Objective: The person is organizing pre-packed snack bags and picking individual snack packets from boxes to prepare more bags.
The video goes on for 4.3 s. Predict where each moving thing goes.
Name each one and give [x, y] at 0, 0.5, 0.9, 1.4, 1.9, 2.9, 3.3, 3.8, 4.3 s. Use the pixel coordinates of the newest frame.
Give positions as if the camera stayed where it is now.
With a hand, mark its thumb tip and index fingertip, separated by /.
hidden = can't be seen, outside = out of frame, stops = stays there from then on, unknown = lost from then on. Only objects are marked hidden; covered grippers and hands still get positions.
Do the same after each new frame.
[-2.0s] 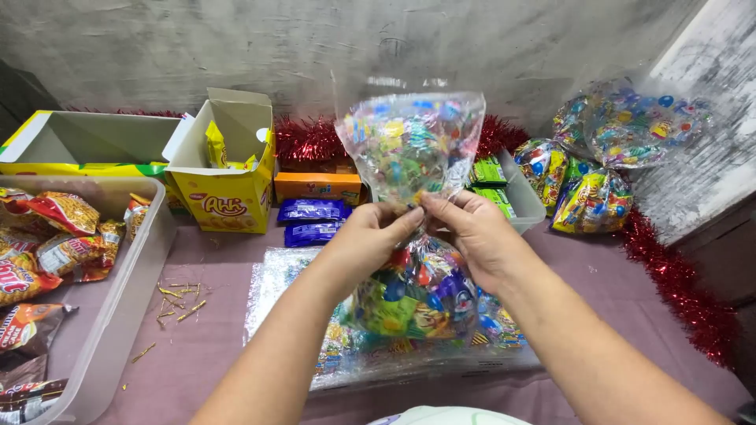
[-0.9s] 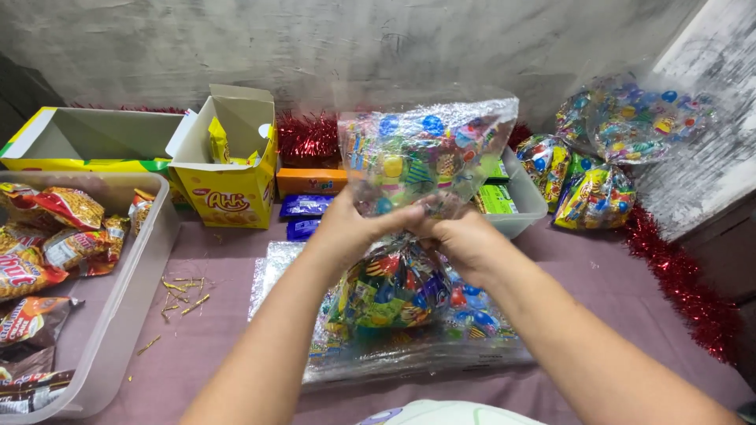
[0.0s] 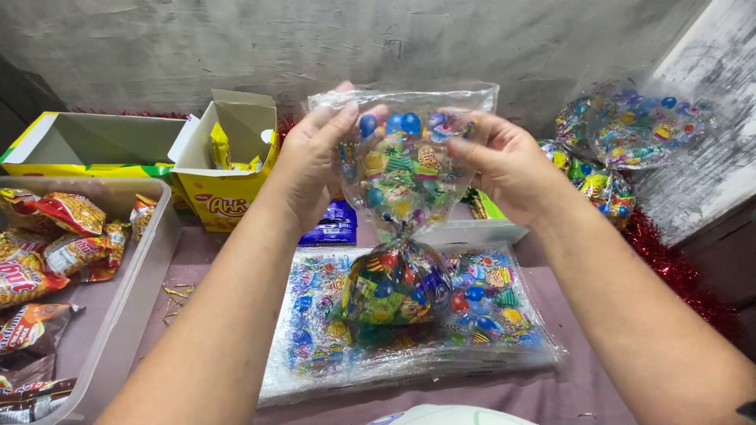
filled balloon-print snack bag: [399, 230] [402, 232] [407, 231] [409, 226] [413, 231] [397, 241] [401, 243] [402, 251] [397, 247]
left hand: [352, 105]/[350, 81] [364, 118]/[377, 83] [374, 120]/[386, 95] [372, 122]/[376, 108] [418, 223]/[408, 198] [396, 224]/[394, 202] [392, 230]/[385, 198] [394, 243]/[403, 218] [383, 240]/[391, 219]
right hand: [446, 141]/[445, 120] [490, 104]/[483, 62] [493, 96]/[485, 83] [503, 73]/[493, 71] [517, 104]/[498, 71] [536, 139]/[529, 142] [547, 167]/[531, 170] [540, 187]/[523, 188] [543, 156]/[522, 150]

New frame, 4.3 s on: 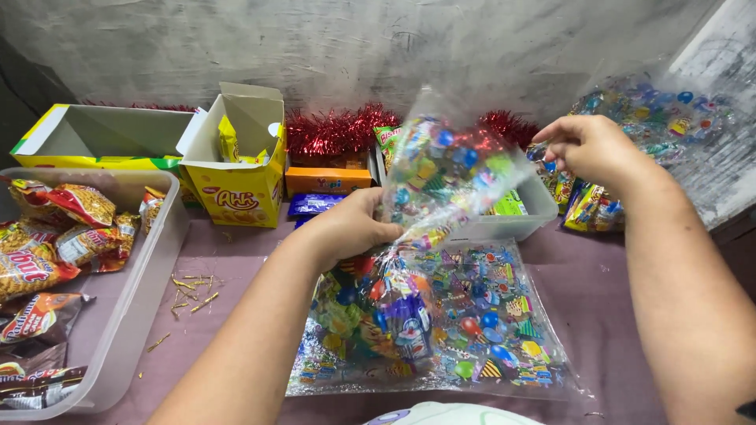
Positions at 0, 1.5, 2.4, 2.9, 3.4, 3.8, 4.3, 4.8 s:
filled balloon-print snack bag: [408, 242] [409, 220] [449, 214] [639, 167] [649, 153] [647, 164] [617, 175] [613, 190]
left hand: [395, 235]/[402, 213] [378, 171]/[378, 177] [457, 256]/[421, 194] [599, 221]/[581, 167] [595, 204]/[591, 155] [602, 201]/[603, 181] [601, 224]/[589, 202] [438, 221]/[447, 209]
right hand: [559, 152]/[537, 145] [437, 186]/[450, 183] [449, 260]/[450, 213] [617, 197]/[627, 174] [602, 198]/[634, 177] [637, 200]/[653, 184] [605, 207]/[600, 201] [529, 236]/[536, 217]

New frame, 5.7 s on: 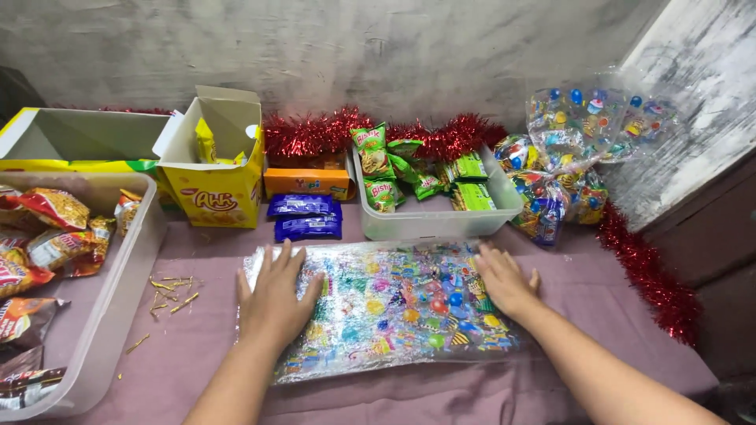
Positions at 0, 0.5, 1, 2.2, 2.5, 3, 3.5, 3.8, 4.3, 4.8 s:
stack of empty printed cellophane bags: [384, 307] [375, 305] [388, 277] [408, 316] [391, 309] [394, 311] [407, 334] stops
single empty printed cellophane bag: hidden hidden hidden hidden hidden [394, 298] [403, 296] [410, 282] [399, 181] [364, 163]
left hand: [319, 273]/[302, 254] [260, 282]/[225, 294] [249, 262]/[251, 245] [285, 283]/[258, 282] [286, 274]/[261, 280] [276, 282]/[251, 286] [273, 282]/[241, 282] [322, 249]/[297, 209] [312, 210]/[312, 217] [329, 212]/[327, 208]
right hand: [477, 256]/[481, 245] [476, 284]/[491, 281] [516, 255]/[510, 228] [510, 292]/[493, 280] [489, 273]/[495, 279] [494, 280]/[501, 285] [514, 274]/[507, 269] [524, 240]/[513, 235] [518, 177]/[543, 150] [418, 299]/[414, 220]

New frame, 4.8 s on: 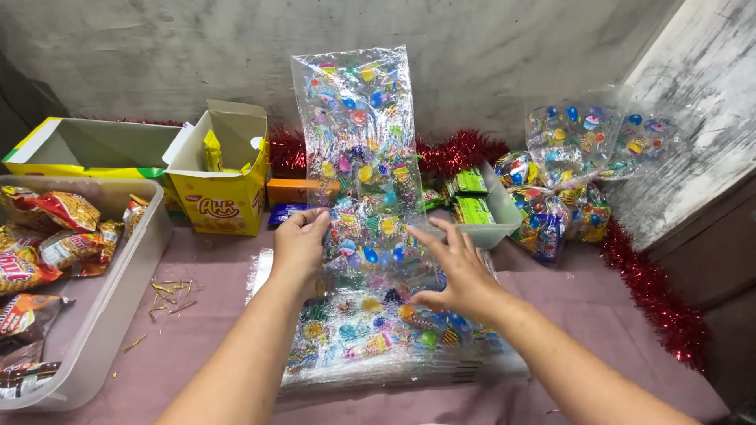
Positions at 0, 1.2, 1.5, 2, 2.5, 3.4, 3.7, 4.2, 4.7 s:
single empty printed cellophane bag: [360, 171] [361, 176] [355, 190] [359, 183] [355, 186] [410, 176] [403, 187] [399, 192] [448, 190]
left hand: [326, 217]/[325, 214] [407, 277]/[404, 240] [383, 233]/[387, 236] [380, 203]/[376, 213] [421, 207]/[418, 240] [314, 210]/[347, 214] [322, 218]/[326, 224] [306, 212]/[309, 216] [388, 190]/[385, 203]
right hand: [409, 303]/[407, 226] [443, 247]/[442, 240] [432, 247]/[437, 241] [443, 212]/[434, 222] [430, 205]/[420, 174] [424, 256]/[411, 256] [408, 263]/[407, 276] [424, 249]/[420, 278] [395, 192]/[399, 197]

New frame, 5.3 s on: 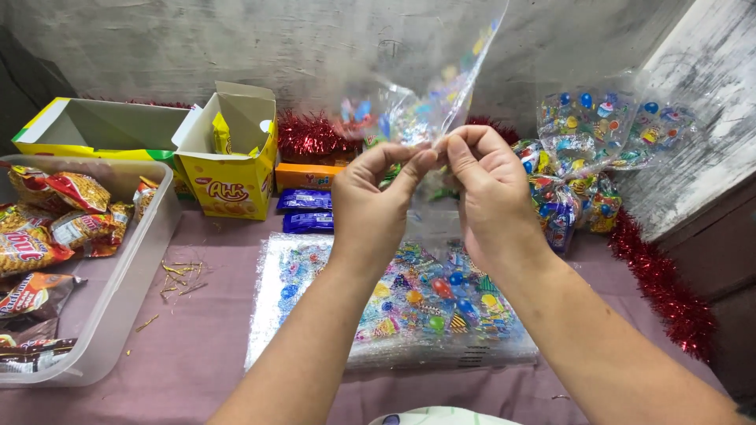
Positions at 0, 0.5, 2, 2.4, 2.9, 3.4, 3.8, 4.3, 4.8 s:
single empty printed cellophane bag: [431, 124] [418, 135] [396, 205] [410, 204] [427, 210] [413, 191] [405, 198] [467, 173] [450, 191]
left hand: [432, 154]/[430, 155] [397, 181]/[404, 185] [324, 213]/[330, 212] [329, 210]/[294, 195] [356, 190]/[343, 215] [311, 198]/[312, 199] [295, 182]/[305, 184] [374, 227]/[364, 233] [383, 242]/[377, 240]
right hand: [454, 135]/[446, 143] [419, 192]/[419, 194] [400, 259]/[404, 264] [385, 269]/[398, 277] [377, 291]/[391, 296] [395, 259]/[405, 279] [382, 277]/[400, 292] [397, 237]/[395, 241] [386, 250]/[389, 251]

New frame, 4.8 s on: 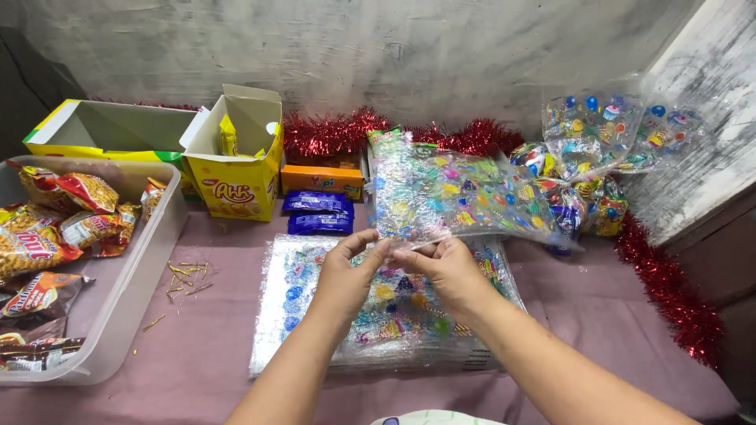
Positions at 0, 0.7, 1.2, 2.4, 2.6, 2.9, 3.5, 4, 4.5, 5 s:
single empty printed cellophane bag: [455, 195] [430, 188] [418, 179] [437, 161] [438, 160] [396, 157] [436, 223] [430, 260] [418, 262] [407, 266]
left hand: [387, 245]/[382, 243] [393, 224]/[372, 233] [396, 228]/[369, 234] [347, 108]/[366, 148] [374, 125]/[377, 139] [380, 138]/[377, 151] [395, 109]/[374, 158] [378, 165]/[367, 194] [375, 170]/[372, 184] [369, 177]/[363, 185]
right hand: [390, 253]/[393, 253] [394, 229]/[403, 225] [406, 215]/[406, 219] [398, 169]/[405, 183] [406, 173]/[414, 171] [406, 174]/[440, 109] [443, 126]/[423, 117] [403, 194]/[390, 158] [409, 186]/[387, 174] [416, 196]/[387, 174]

